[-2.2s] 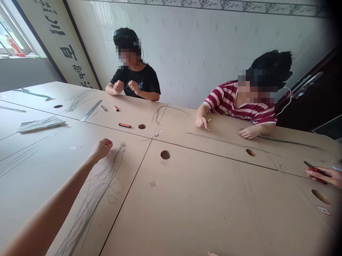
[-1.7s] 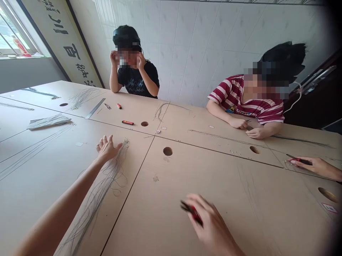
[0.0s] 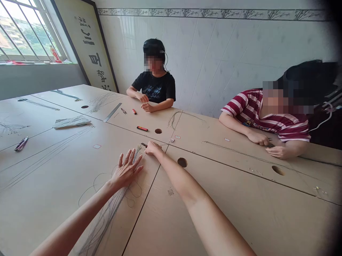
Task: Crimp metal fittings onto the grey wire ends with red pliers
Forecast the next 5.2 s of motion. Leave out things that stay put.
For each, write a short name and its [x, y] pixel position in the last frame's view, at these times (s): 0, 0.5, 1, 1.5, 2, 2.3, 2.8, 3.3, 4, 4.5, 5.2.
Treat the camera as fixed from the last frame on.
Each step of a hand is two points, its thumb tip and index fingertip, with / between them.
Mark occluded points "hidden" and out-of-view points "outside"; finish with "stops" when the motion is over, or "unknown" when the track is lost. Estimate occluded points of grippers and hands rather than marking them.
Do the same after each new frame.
red-handled pliers: [145, 146] [150, 144] [170, 143] [275, 95] outside [339, 157] [313, 207] [303, 210] [293, 205] [300, 206] [296, 206]
grey wire with metal fitting: hidden [130, 169] [147, 155] hidden hidden hidden [274, 226] [272, 219] [266, 208] stops
left hand: [141, 167]/[141, 157] [140, 169]/[140, 156] [142, 180]/[142, 166] [142, 179]/[141, 165] [134, 173]/[134, 158] [126, 171]/[130, 159] [260, 189]/[256, 176] [278, 197]/[272, 198] [267, 192]/[264, 198] [262, 190]/[255, 195] [263, 192]/[257, 197]
right hand: [144, 150]/[147, 148] [146, 149]/[148, 148] [162, 137]/[160, 138] [252, 81]/[263, 89] outside [321, 142]/[325, 147] [303, 201]/[301, 215] [289, 204]/[284, 216] [272, 199]/[262, 201] [279, 199]/[265, 199] [275, 199]/[264, 202]

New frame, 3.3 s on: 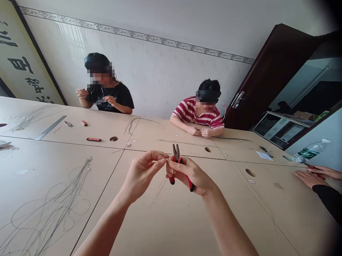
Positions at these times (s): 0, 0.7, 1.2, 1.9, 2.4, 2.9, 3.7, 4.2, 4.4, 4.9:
left hand: [166, 159]/[167, 162] [164, 160]/[166, 165] [165, 160]/[165, 166] [166, 161]/[167, 166] [168, 162]/[169, 169] [166, 161]/[166, 169] [166, 163]/[163, 172] [167, 166]/[166, 172] [166, 164]/[164, 170] [160, 161]/[162, 165]
right hand: [171, 162]/[174, 171] [167, 163]/[167, 168] [171, 162]/[168, 166] [170, 163]/[169, 168] [172, 162]/[172, 170] [171, 163]/[174, 173] [169, 166]/[171, 175] [171, 164]/[174, 173] [173, 161]/[173, 168] [167, 164]/[167, 170]

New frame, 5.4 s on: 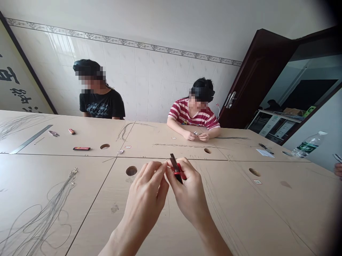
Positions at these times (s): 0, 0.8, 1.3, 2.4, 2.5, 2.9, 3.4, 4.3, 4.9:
red-handled pliers: [176, 170] [178, 169] [180, 169] [180, 170] [180, 170] [179, 171] [178, 170] [188, 165] [204, 161]
grey wire with metal fitting: [167, 169] [163, 183] [162, 187] [161, 190] [161, 190] [162, 191] [161, 191] [167, 184] [166, 191]
left hand: [161, 175]/[171, 169] [153, 175]/[165, 175] [163, 168]/[166, 167] [165, 169]/[164, 175] [164, 169]/[164, 175] [165, 168]/[164, 175] [163, 168]/[163, 174] [166, 173]/[166, 181] [173, 202]/[168, 240]
right hand: [168, 166]/[169, 176] [169, 166]/[170, 176] [169, 167]/[172, 176] [168, 168]/[172, 179] [168, 169]/[172, 179] [167, 168]/[173, 179] [166, 168]/[170, 178] [176, 162]/[179, 172] [191, 155]/[191, 163]

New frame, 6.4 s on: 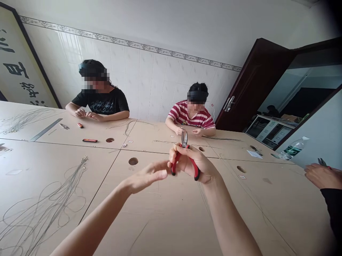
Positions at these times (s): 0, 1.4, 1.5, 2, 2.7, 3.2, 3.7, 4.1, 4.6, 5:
red-handled pliers: [184, 151] [183, 148] [180, 152] [169, 171] [177, 164] [177, 167] [176, 168] [175, 169] [173, 170] [172, 170]
grey wire with metal fitting: [169, 174] [162, 182] [162, 185] [136, 187] [162, 161] [165, 158] [165, 160] [164, 160] [163, 161] [162, 162]
left hand: [169, 172]/[178, 169] [169, 178]/[176, 210] [172, 185]/[176, 228] [112, 136]/[131, 133] [156, 150]/[162, 161] [160, 159]/[162, 165] [163, 160]/[162, 166] [163, 159]/[162, 166] [162, 159]/[160, 166] [162, 160]/[159, 166]
right hand: [178, 146]/[179, 153] [178, 141]/[180, 146] [176, 144]/[179, 149] [163, 163]/[164, 169] [167, 159]/[167, 163] [169, 161]/[168, 164] [170, 164]/[167, 164] [170, 165]/[166, 163] stops

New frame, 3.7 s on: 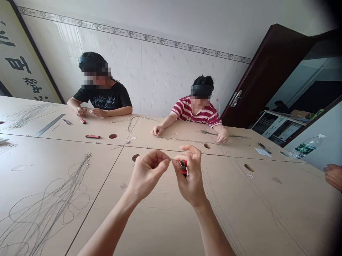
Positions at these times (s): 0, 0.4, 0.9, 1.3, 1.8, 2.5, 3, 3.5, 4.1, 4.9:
red-handled pliers: [183, 168] [182, 169] [180, 170] [178, 170] [174, 166] [175, 156] [177, 165] [175, 155] stops
grey wire with metal fitting: [171, 159] [170, 159] [169, 161] [168, 161] [164, 159] [161, 151] [156, 150] [156, 151] [157, 153] [158, 154]
left hand: [169, 160]/[168, 166] [169, 158]/[168, 165] [168, 158]/[166, 166] [168, 159]/[165, 166] [164, 155]/[161, 163] [160, 149]/[157, 154] [154, 149]/[153, 153] stops
right hand: [176, 163]/[174, 163] [176, 164]/[173, 163] [177, 166]/[171, 163] [176, 166]/[170, 163] [174, 164]/[167, 161] [173, 155]/[169, 154] [173, 167]/[169, 161] [180, 154]/[175, 151] [177, 151]/[173, 150] [177, 150]/[175, 151]

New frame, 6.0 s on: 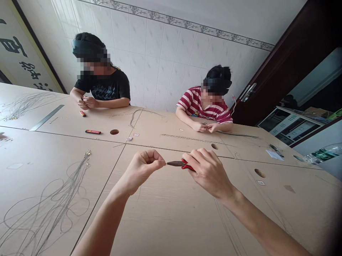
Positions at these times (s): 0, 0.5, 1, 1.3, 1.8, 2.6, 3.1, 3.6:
red-handled pliers: [183, 164] [184, 165] [187, 166] [188, 170] [189, 172] [192, 172] [187, 180] [187, 184]
grey wire with metal fitting: [165, 164] [166, 164] [167, 167] [166, 169] [166, 170] [170, 167] [165, 178] [165, 182]
left hand: [164, 161]/[162, 167] [165, 161]/[162, 168] [163, 169]/[151, 175] [158, 171]/[144, 173] [159, 170]/[142, 170] [159, 153]/[163, 159] [157, 151]/[145, 164] [159, 153]/[146, 163]
right hand: [188, 159]/[185, 160] [191, 159]/[187, 162] [194, 159]/[192, 163] [197, 161]/[195, 166] [197, 163]/[196, 169] [202, 162]/[199, 168] [197, 170]/[196, 177] [200, 173]/[196, 180]

